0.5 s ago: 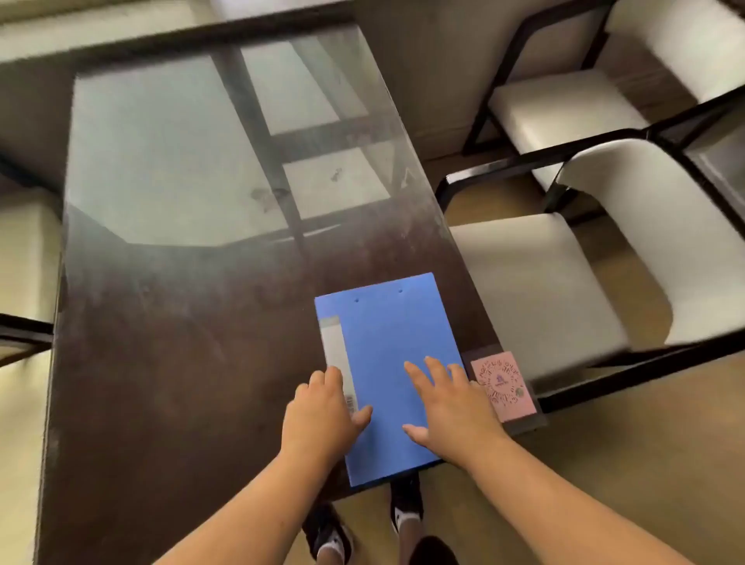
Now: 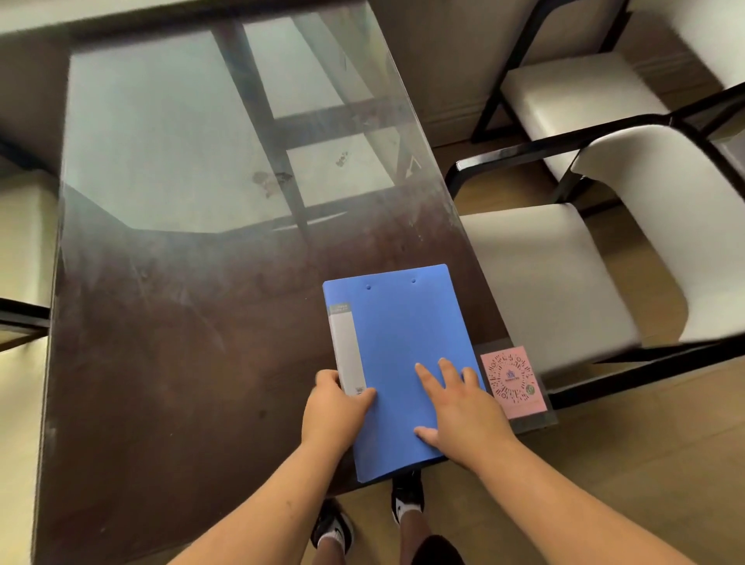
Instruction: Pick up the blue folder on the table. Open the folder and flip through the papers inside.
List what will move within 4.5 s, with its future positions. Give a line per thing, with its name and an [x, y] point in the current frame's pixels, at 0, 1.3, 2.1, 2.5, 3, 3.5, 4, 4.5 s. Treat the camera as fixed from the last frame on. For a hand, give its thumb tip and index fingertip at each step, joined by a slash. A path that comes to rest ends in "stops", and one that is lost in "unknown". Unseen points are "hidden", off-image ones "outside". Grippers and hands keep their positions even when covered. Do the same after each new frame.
blue folder: [403, 368] outside outside outside outside outside outside outside
left hand: [372, 387]/[342, 380] outside outside outside [166, 129]/[116, 102] [49, 114]/[53, 118] [105, 124]/[76, 114] [91, 100]/[84, 116]
right hand: [413, 426]/[419, 359] outside [214, 30]/outside [260, 55]/[240, 28] [227, 80]/[215, 69] [250, 59]/[225, 50] [255, 52]/[220, 40] [248, 47]/[211, 36]

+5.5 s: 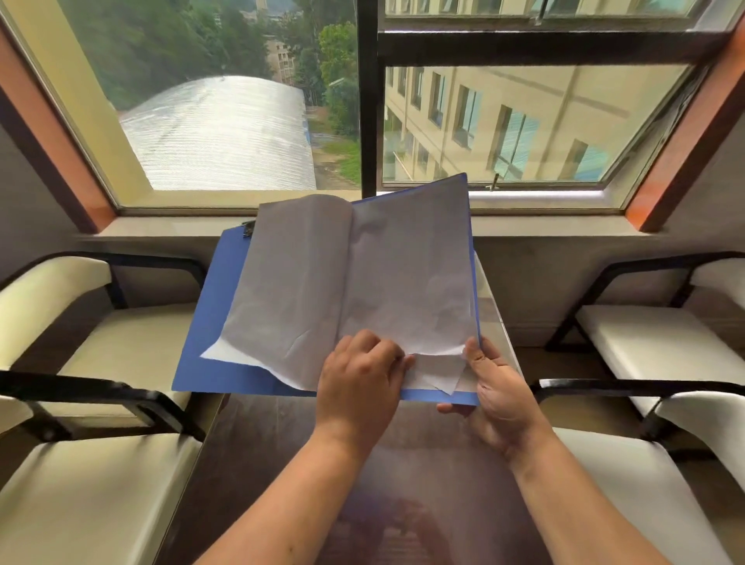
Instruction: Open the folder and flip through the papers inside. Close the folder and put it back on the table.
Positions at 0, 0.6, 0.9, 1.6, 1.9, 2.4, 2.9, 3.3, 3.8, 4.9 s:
blue folder: [338, 301] [353, 290] [361, 287] [343, 292] [331, 291] [397, 286] [384, 296] [394, 343] [396, 539] outside
drink menu papers: [349, 291] [373, 284] [375, 284] [363, 291] [363, 293] hidden hidden hidden hidden hidden
left hand: [405, 357]/[393, 364] [288, 330]/[279, 344] [327, 340]/[298, 374] [287, 355]/[289, 345] [285, 342]/[291, 333] [345, 350]/[312, 318] [328, 343]/[319, 337] [343, 402]/[332, 396] outside outside
right hand: [467, 339]/[450, 329] [488, 334]/[468, 323] [490, 334]/[472, 323] [483, 338]/[465, 326] [478, 340]/[460, 330] [453, 343]/[447, 325] [447, 337]/[436, 325] [453, 392]/[449, 386] outside outside

